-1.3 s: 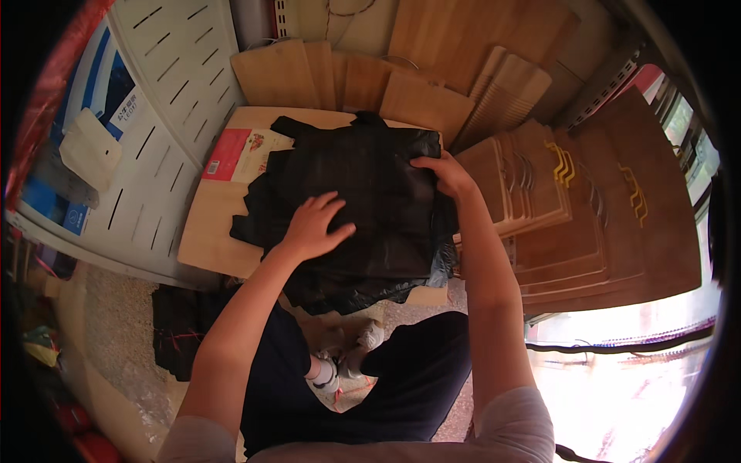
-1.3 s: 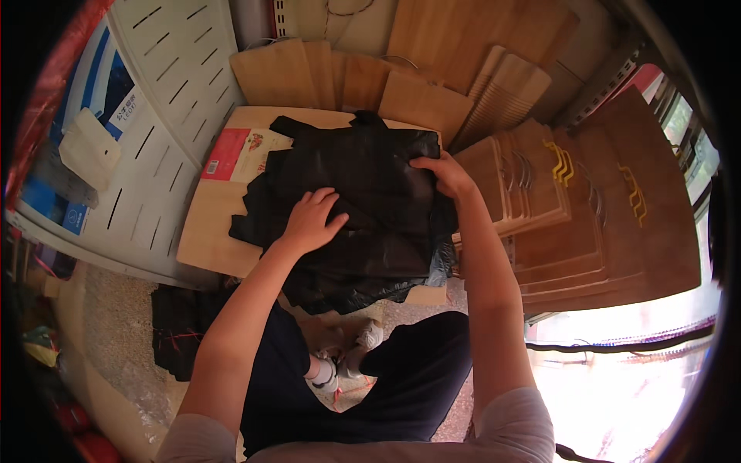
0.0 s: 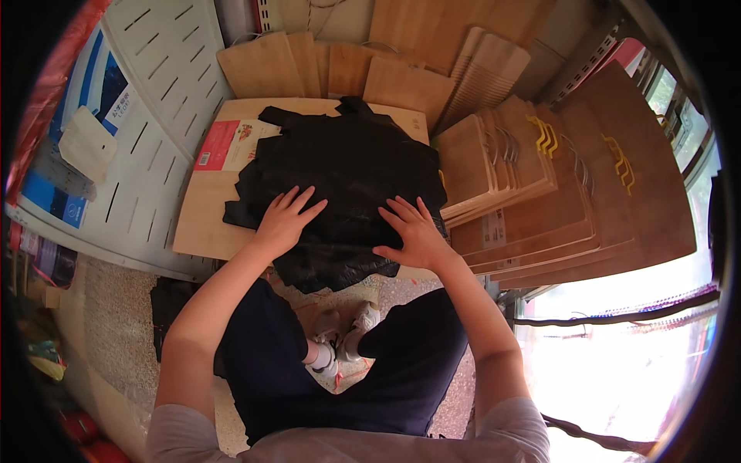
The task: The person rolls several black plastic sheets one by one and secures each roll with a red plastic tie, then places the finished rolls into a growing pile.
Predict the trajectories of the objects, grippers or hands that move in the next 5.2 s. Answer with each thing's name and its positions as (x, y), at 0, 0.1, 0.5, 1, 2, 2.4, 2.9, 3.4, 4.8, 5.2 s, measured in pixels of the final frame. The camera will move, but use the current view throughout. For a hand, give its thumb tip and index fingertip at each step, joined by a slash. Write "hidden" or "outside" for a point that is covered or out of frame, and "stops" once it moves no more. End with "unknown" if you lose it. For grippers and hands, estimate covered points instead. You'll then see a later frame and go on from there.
left hand: (296, 221)/(323, 201) (305, 218)/(332, 201) (314, 217)/(331, 201) (313, 217)/(320, 201) (325, 213)/(332, 201) (338, 237)/(339, 204) (293, 229)/(300, 209) (275, 175)/(269, 171) (282, 181)/(268, 172) (280, 178)/(276, 169)
right hand: (383, 243)/(386, 211) (385, 226)/(394, 206) (416, 185)/(424, 181) (415, 180)/(427, 170) (388, 214)/(402, 170) (399, 222)/(382, 196) (405, 227)/(394, 208) (431, 196)/(434, 187) (411, 193)/(415, 192) (419, 188)/(426, 186)

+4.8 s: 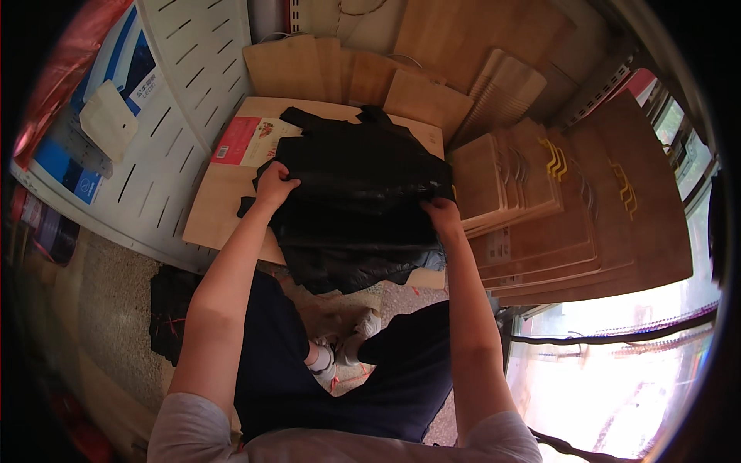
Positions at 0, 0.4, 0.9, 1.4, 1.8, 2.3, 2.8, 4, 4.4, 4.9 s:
black plastic sheet: (357, 193) (359, 192) (364, 191) (365, 193) (366, 192) (373, 194) (365, 196) (366, 207) stops
left hand: (297, 181)/(283, 171) (296, 179)/(292, 169) (305, 166)/(305, 162) (305, 171)/(298, 174) (309, 160)/(306, 156) (335, 199)/(331, 194) (364, 226)/(363, 196) (327, 206)/(322, 194) (321, 200)/(318, 198) (317, 193)/(314, 189)
right hand: (421, 204)/(425, 203) (430, 200)/(436, 198) (433, 202)/(438, 198) (437, 198)/(440, 196) (435, 194)/(437, 184) (441, 188)/(441, 173) (410, 206)/(418, 196) (421, 208)/(420, 198) (419, 199)/(417, 197) (416, 194)/(425, 190)

